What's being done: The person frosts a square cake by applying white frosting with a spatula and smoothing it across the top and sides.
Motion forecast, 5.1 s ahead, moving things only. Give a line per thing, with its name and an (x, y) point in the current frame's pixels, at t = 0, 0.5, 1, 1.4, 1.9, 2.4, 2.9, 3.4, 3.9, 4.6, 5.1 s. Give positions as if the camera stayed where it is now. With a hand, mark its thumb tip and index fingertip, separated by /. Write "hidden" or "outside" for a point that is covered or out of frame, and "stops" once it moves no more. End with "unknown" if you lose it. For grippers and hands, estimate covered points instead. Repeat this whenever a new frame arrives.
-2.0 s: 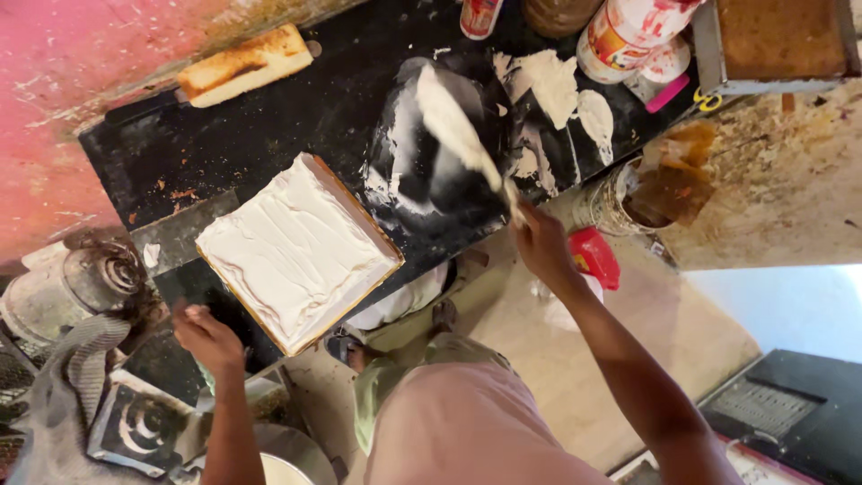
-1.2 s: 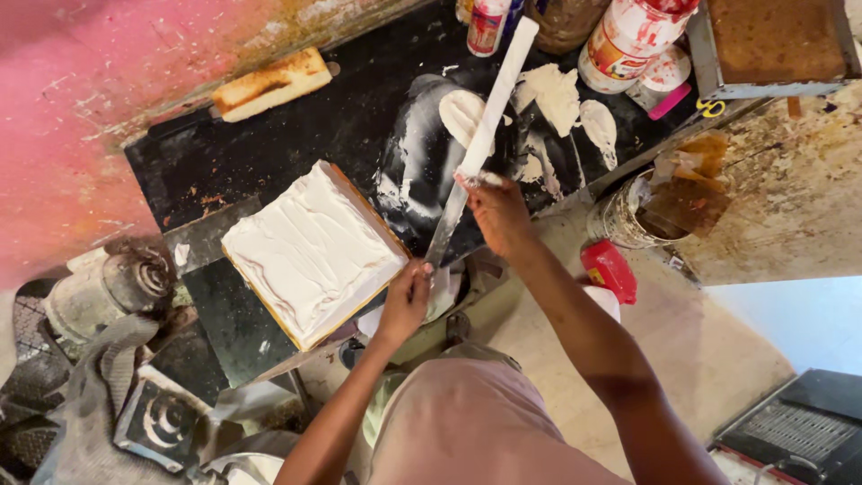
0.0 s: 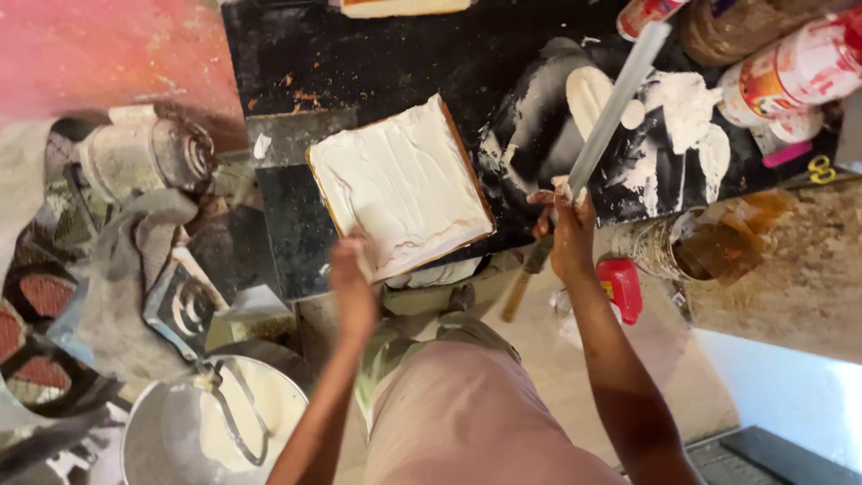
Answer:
square white-frosted cake on gold board: (400, 189) (402, 181) (403, 164) (390, 163) stops
long metal spatula with wooden handle: (566, 202) (524, 236) (512, 238) (531, 253) (557, 281) (560, 241) (598, 240) (632, 220) (613, 230) (559, 185) (354, 68)
left hand: (349, 252)/(363, 243) (313, 209)/(334, 218) (307, 182)/(326, 196) (293, 122)/(296, 133) (305, 96)/(297, 99) (326, 180)/(319, 189) (294, 308)/(293, 305) (259, 301)/(258, 307) (343, 272)/(329, 254) (345, 258)/(335, 243) (336, 254)/(325, 241)
right hand: (556, 192)/(551, 191) (518, 222)/(515, 219) (511, 220)/(507, 217) (529, 238)/(527, 236) (554, 261)/(551, 263) (553, 233)/(552, 232) (598, 228)/(593, 212) (628, 227)/(631, 204) (610, 227)/(605, 207) (525, 193)/(503, 170) (329, 123)/(339, 117)

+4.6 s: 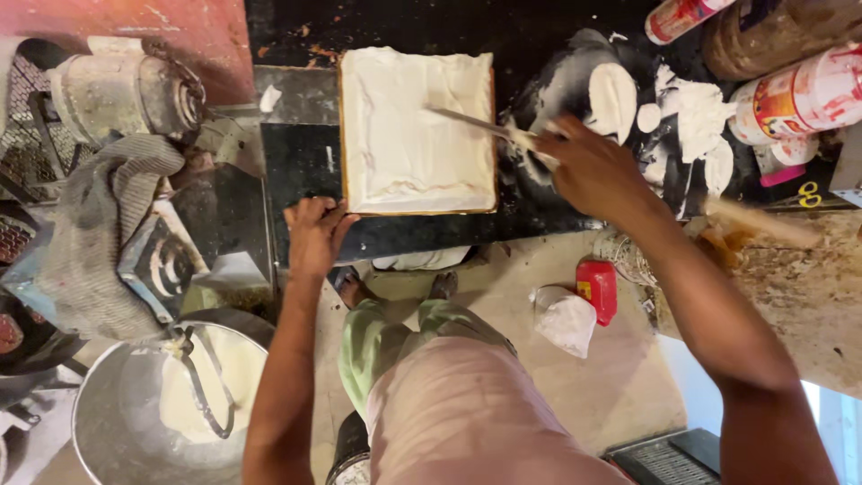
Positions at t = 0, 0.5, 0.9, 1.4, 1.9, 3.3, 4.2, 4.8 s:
long metal spatula with wooden handle: (593, 164) (407, 14) (410, 4) outside (449, 65) (576, 223) (546, 175) (450, 167)
left hand: (357, 219)/(348, 203) (349, 214)/(338, 199) (345, 207)/(336, 194) (346, 206)/(336, 193) (348, 208)/(339, 193) (346, 208)/(336, 194) (342, 209)/(333, 196) (337, 205)/(328, 193)
right hand: (557, 169)/(537, 145) (370, 70)/(379, 65) (379, 50)/(386, 43) (388, 32)/(385, 30) (395, 126)/(397, 116) (568, 204)/(563, 193) (468, 191)/(435, 175) (387, 205)/(390, 198)

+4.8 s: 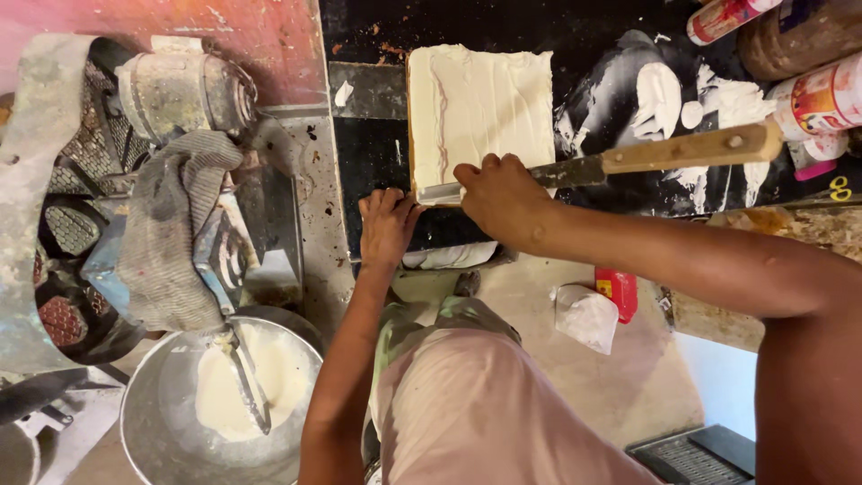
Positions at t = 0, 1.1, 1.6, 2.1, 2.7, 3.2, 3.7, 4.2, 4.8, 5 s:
long metal spatula with wooden handle: (559, 174) outside (536, 24) (551, 124) (540, 126) (648, 137) (723, 228) (712, 276) (721, 243) (726, 241)
left hand: (423, 209)/(414, 197) (420, 202)/(411, 191) (416, 201)/(407, 191) (406, 219)/(399, 201) (397, 280)/(378, 256) (389, 245)/(378, 232) (368, 68)/(364, 76) (392, 37)/(358, 27) (376, 42)/(354, 43) (368, 45)/(344, 40)
right hand: (493, 209)/(495, 202) (480, 47)/(481, 45) (474, 76)/(469, 73) (493, 177)/(478, 180) (508, 202)/(515, 194) (607, 204)/(608, 199) (700, 222)/(701, 205) (690, 271)/(693, 255) (705, 243)/(705, 225) (714, 245)/(709, 225)

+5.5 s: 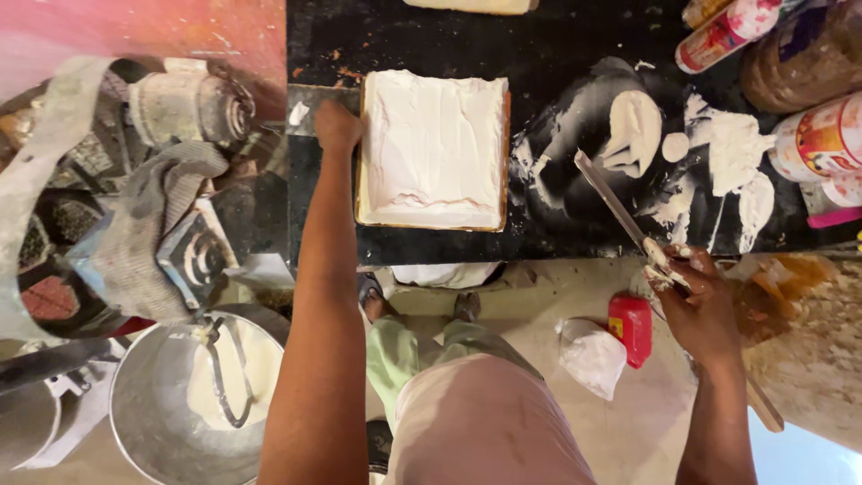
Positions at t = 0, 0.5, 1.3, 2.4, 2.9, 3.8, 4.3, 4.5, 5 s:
square white-frosted cake on gold board: (432, 151) (432, 151) (432, 151) (446, 145) (448, 163) (432, 168) (435, 167) (428, 166) (428, 166)
long metal spatula with wooden handle: (672, 280) (649, 258) (666, 359) (537, 263) (564, 233) (562, 213) (567, 270) (620, 279) (640, 235)
left hand: (366, 119)/(341, 114) (361, 223)/(347, 215) (597, 282)/(615, 225) (342, 154)/(366, 180) (296, 184)/(310, 198) (300, 170)/(332, 174) (321, 125)/(343, 131) (335, 128)/(334, 131) (308, 189)/(306, 194)
right hand: (651, 277)/(651, 253) (626, 254)/(630, 228) (657, 360)/(660, 333) (544, 219)/(539, 221) (560, 198)/(561, 199) (556, 178)/(553, 177) (575, 242)/(583, 228) (619, 275)/(626, 262) (633, 232)/(641, 212)

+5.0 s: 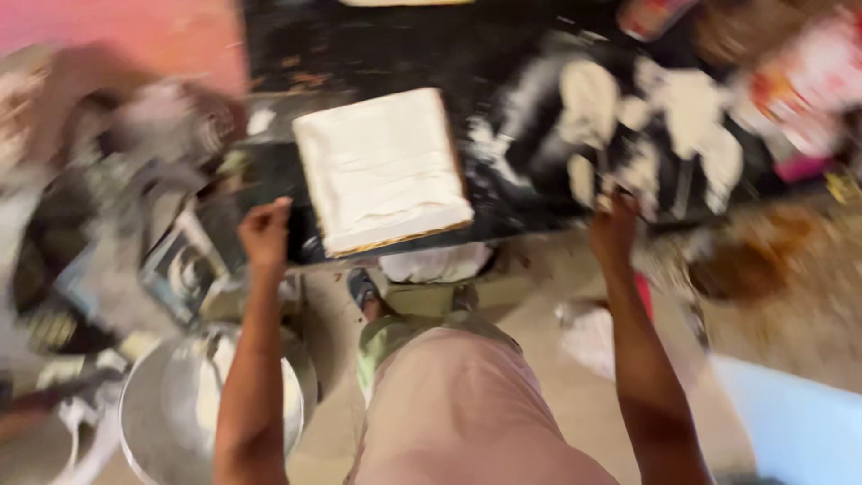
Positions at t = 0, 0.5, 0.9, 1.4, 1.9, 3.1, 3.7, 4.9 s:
long metal spatula with wooden handle: (610, 209) (612, 201) (626, 212) (643, 185) (579, 211) (365, 79) (377, 50) (388, 63)
left hand: (283, 203)/(282, 208) (261, 234)/(243, 228) (178, 189)/(195, 167) (317, 209)/(309, 194) (311, 215)/(303, 199) (303, 202)/(289, 180) stops
right hand: (603, 207)/(608, 186) (602, 194)/(607, 180) (611, 207)/(612, 196) (634, 179)/(635, 161) (552, 207)/(547, 202) (322, 139)/(330, 129) (333, 116)/(337, 112) (344, 126)/(345, 123)

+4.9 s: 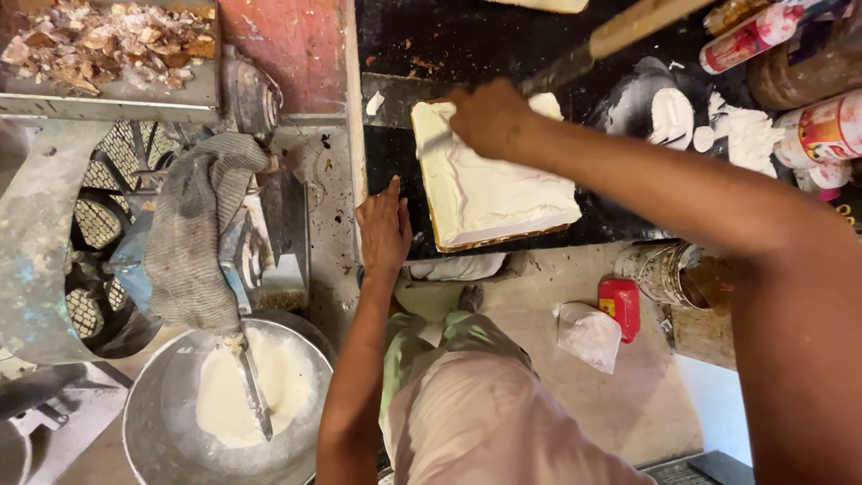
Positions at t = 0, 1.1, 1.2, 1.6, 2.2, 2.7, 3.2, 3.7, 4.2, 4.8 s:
long metal spatula with wooden handle: (545, 81) (650, 337) (662, 347) (596, 190) (484, 54) (493, 45) (525, 93) (567, 175) (670, 240) (673, 217)
right hand: (479, 134)/(473, 129) (640, 332)/(645, 313) (653, 342)/(656, 318) (562, 189)/(542, 151) (445, 96)/(445, 95) (450, 95)/(455, 92) (471, 154)/(477, 149) (490, 232)/(485, 226) (658, 231)/(659, 211) (659, 224)/(669, 192)

